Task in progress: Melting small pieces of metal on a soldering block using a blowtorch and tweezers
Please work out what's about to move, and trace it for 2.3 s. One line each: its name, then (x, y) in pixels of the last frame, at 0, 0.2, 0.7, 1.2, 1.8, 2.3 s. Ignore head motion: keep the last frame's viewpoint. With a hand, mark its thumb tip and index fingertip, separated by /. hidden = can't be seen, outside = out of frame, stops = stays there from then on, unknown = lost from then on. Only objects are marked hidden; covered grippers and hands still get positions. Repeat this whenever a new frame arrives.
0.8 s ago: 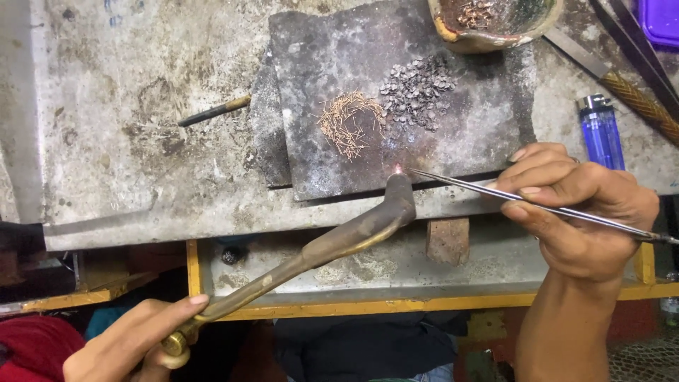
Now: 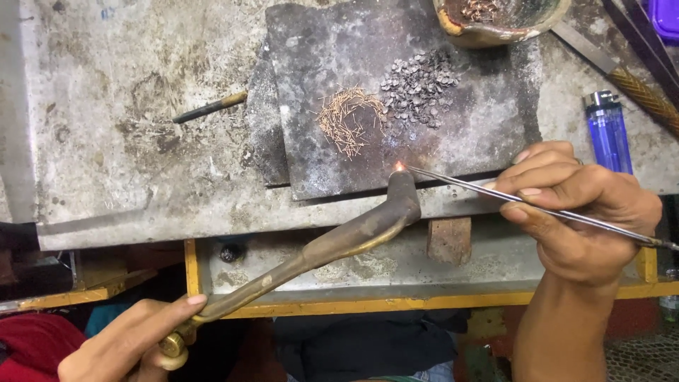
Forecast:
brass blowtorch: (313, 254) (309, 256) (309, 257) (310, 256) (305, 257) (273, 250)
left hand: (161, 326)/(201, 299) (166, 336)/(198, 303) (164, 332)/(200, 301) (166, 333)/(201, 300) (168, 341)/(196, 302) (151, 355)/(174, 303)

